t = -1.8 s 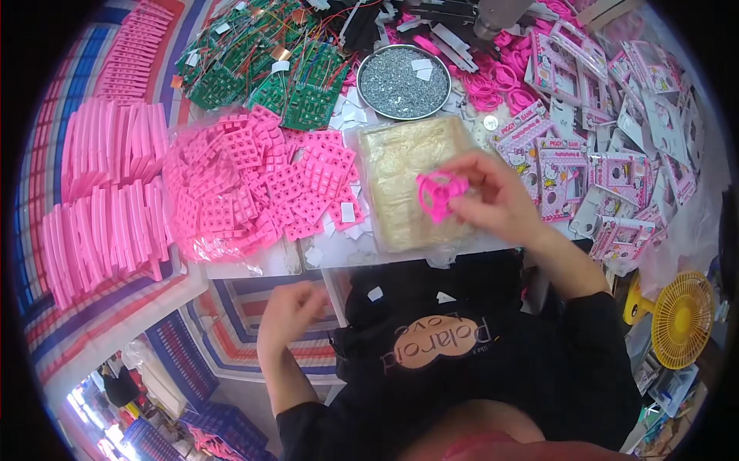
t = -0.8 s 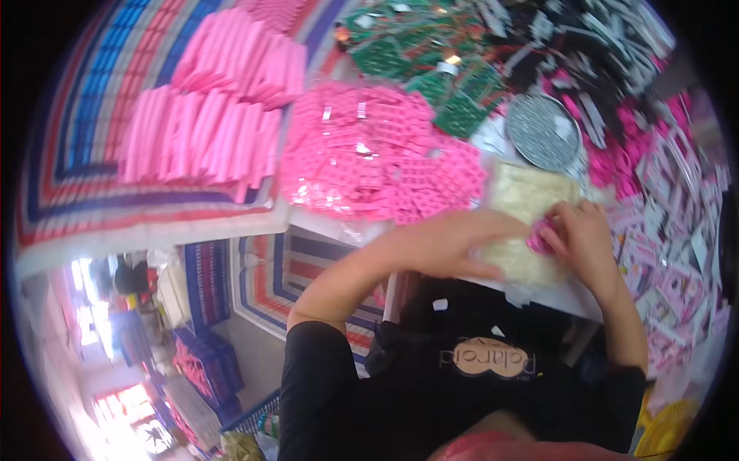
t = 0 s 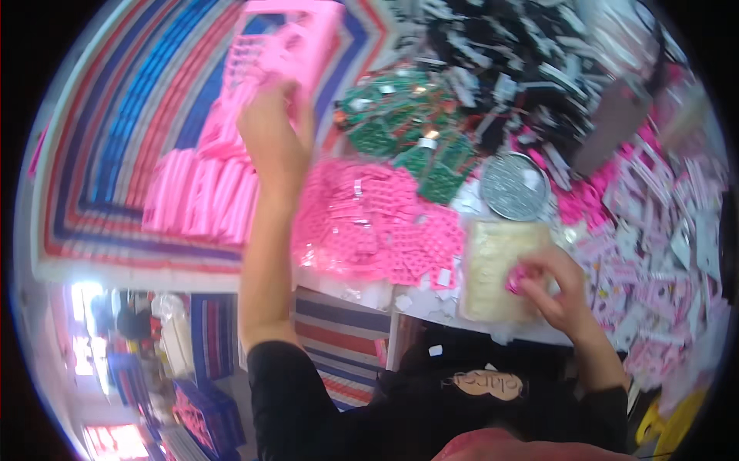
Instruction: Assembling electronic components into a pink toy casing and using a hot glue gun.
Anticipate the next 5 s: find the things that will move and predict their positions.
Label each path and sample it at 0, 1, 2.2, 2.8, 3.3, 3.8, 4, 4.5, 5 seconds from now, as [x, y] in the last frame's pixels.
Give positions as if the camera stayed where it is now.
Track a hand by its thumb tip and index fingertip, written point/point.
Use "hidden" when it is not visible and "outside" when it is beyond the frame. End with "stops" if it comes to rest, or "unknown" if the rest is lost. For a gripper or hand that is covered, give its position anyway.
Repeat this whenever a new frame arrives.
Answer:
pink toy casing panel: [281, 58] [448, 254] [489, 287] [534, 264] [494, 247] [481, 261] [468, 255] [478, 240] [505, 271]
printed Hello Kitty face card: hidden hidden [666, 351] [537, 282] [482, 265] [476, 279] [469, 275] [479, 255] hidden
left hand: [294, 112]/[284, 100] [431, 266]/[410, 223] [469, 300]/[466, 260] [505, 290]/[515, 274] [476, 276]/[433, 223] [437, 247]/[436, 233] [417, 235]/[426, 237] [433, 250]/[440, 259] [454, 279]/[478, 266]
right hand: [520, 283]/[522, 260] [620, 341]/[635, 327] [638, 372]/[663, 362] [551, 356]/[566, 328] [512, 299]/[525, 257] [506, 307]/[510, 254] [507, 316]/[503, 274] [517, 293]/[513, 260] [530, 281]/[536, 246]

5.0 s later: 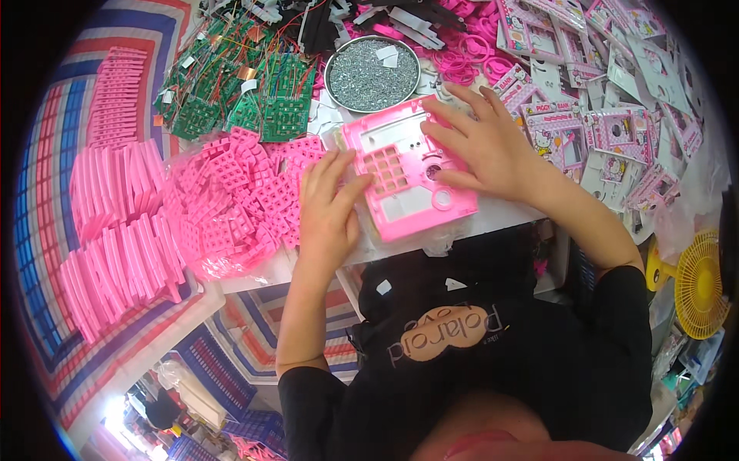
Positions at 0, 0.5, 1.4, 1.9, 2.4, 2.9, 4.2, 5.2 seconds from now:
small white plastic disc: hidden hidden [423, 151] [410, 165] [394, 156] hidden hidden hidden
grey electric screwdriver: outside outside hidden hidden hidden hidden [568, 35] [512, 144]
left hand: [352, 204]/[370, 179] [408, 218]/[416, 198] [416, 160]/[431, 174] [417, 174]/[417, 197] [406, 167]/[420, 183] [415, 215]/[412, 192] [420, 167]/[417, 159] [425, 209]/[425, 187]
right hand: [444, 168]/[433, 125] [458, 87]/[455, 75] [441, 164]/[430, 144] [419, 165]/[408, 155] [411, 160]/[403, 147] [433, 167]/[429, 156] [462, 78]/[449, 45] [419, 177]/[428, 158]

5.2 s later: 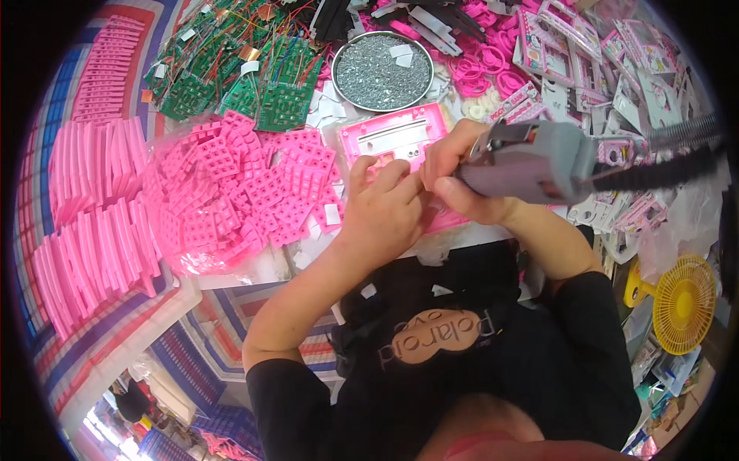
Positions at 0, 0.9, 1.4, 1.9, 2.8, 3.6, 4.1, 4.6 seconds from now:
grey electric screwdriver: [525, 164] [561, 44] outside stops
circuit board with wires: hidden [277, 79] [280, 77] [273, 83] [303, 185] [340, 195] [324, 344] [366, 312]
pink button keypad: hidden hidden hidden hidden hidden [290, 149] [288, 191] [353, 212]
left hand: [421, 215]/[426, 194] [282, 80]/[261, 88] [260, 65]/[255, 82] [241, 145]/[241, 142] [289, 199]/[285, 165] [328, 210]/[320, 158] [306, 350]/[319, 345] [342, 319]/[354, 308]
right hand: [430, 186]/[441, 167] [489, 69]/[477, 48] [308, 140]/[306, 78] [292, 68]/[291, 77] [378, 162]/[353, 146] [419, 184]/[412, 182] [304, 178]/[295, 165] [388, 205]/[372, 199]

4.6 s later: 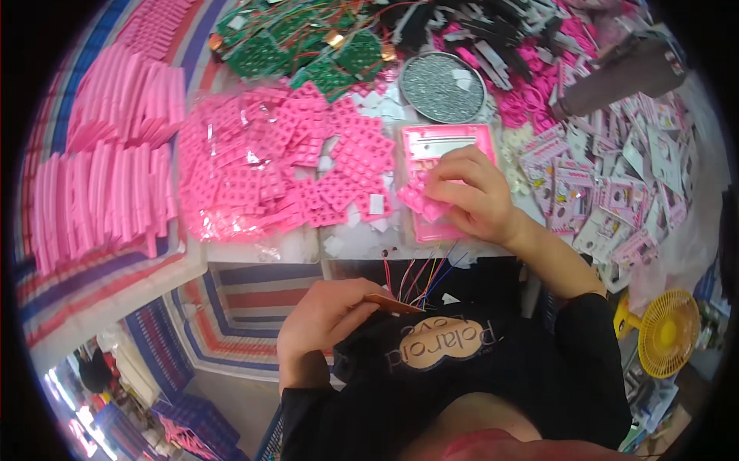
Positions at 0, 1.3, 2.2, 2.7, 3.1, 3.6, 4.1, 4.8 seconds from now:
grey electric screwdriver: [624, 76] [624, 76] [624, 76] [624, 76] [624, 76] [624, 76] [631, 149] [618, 127]
circuit board with wires: [393, 304] [439, 246] [435, 180] stops
pink button keypad: [424, 196] [436, 172] hidden hidden hidden hidden hidden hidden
left hand: [371, 306]/[386, 297] [427, 257]/[434, 238] [399, 245]/[393, 221] [434, 243]/[431, 198] [428, 96]/[422, 90] [441, 72]/[423, 72] [457, 181]/[458, 177] [426, 80]/[414, 76]
right hand: [437, 202]/[432, 192] [459, 267]/[421, 216] [432, 179]/[433, 152] [448, 225]/[444, 189] [451, 214]/[441, 186] [651, 85]/[638, 60] [549, 145]/[547, 106] [540, 123]/[542, 97]

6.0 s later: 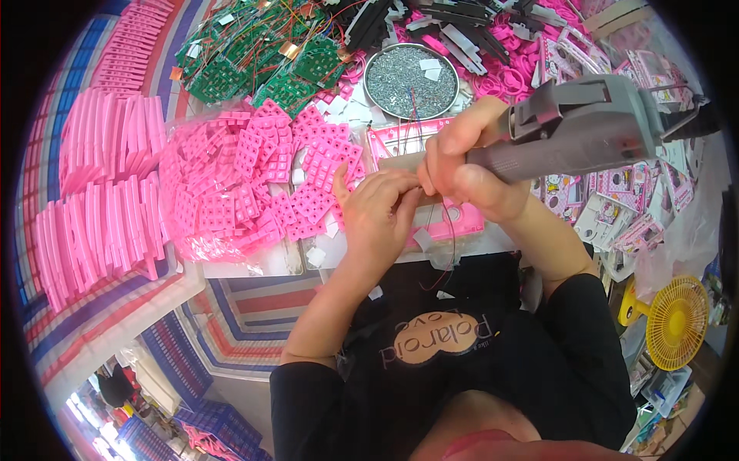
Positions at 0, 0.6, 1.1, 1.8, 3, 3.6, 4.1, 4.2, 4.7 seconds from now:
grey electric screwdriver: [568, 136] [550, 115] [520, 151] [559, 141] [534, 11] stops
left hand: [416, 190]/[414, 188] [387, 80]/[380, 76] [404, 72]/[388, 75] [407, 208]/[404, 205] [394, 216]/[397, 213] [406, 218]/[404, 223] [402, 217]/[403, 221] [406, 215]/[410, 218] [422, 217]/[420, 218]
right hand: [450, 171]/[446, 137] [440, 156]/[443, 125] [409, 200]/[418, 173] [433, 197]/[431, 163] [405, 202]/[396, 166] [418, 219]/[406, 202] [421, 221]/[415, 204] [428, 230]/[427, 214] [434, 230]/[435, 215]

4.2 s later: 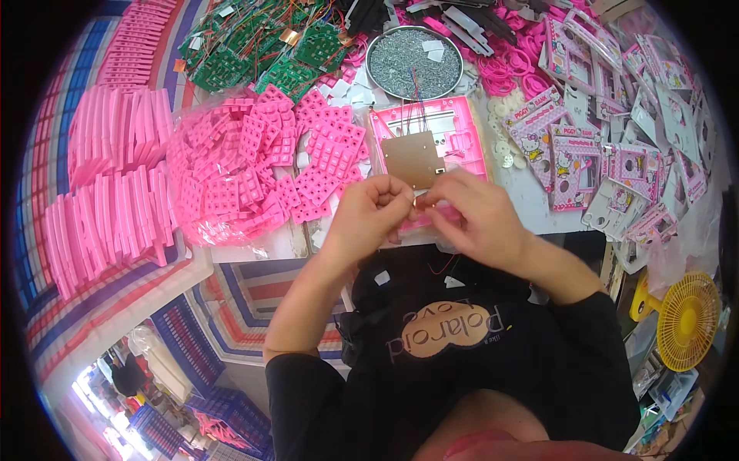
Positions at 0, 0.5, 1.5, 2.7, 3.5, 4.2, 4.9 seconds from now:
left hand: [411, 197]/[415, 201] [427, 200]/[426, 200] [427, 188]/[426, 190] [407, 211]/[417, 198] [390, 232]/[384, 229] [377, 197]/[372, 199] [390, 190]/[366, 152]
right hand: [433, 212]/[431, 196] [439, 212]/[440, 196] [440, 207]/[442, 201] [431, 224]/[426, 208] [428, 218]/[421, 201] [431, 228]/[415, 199] [435, 223]/[419, 198]

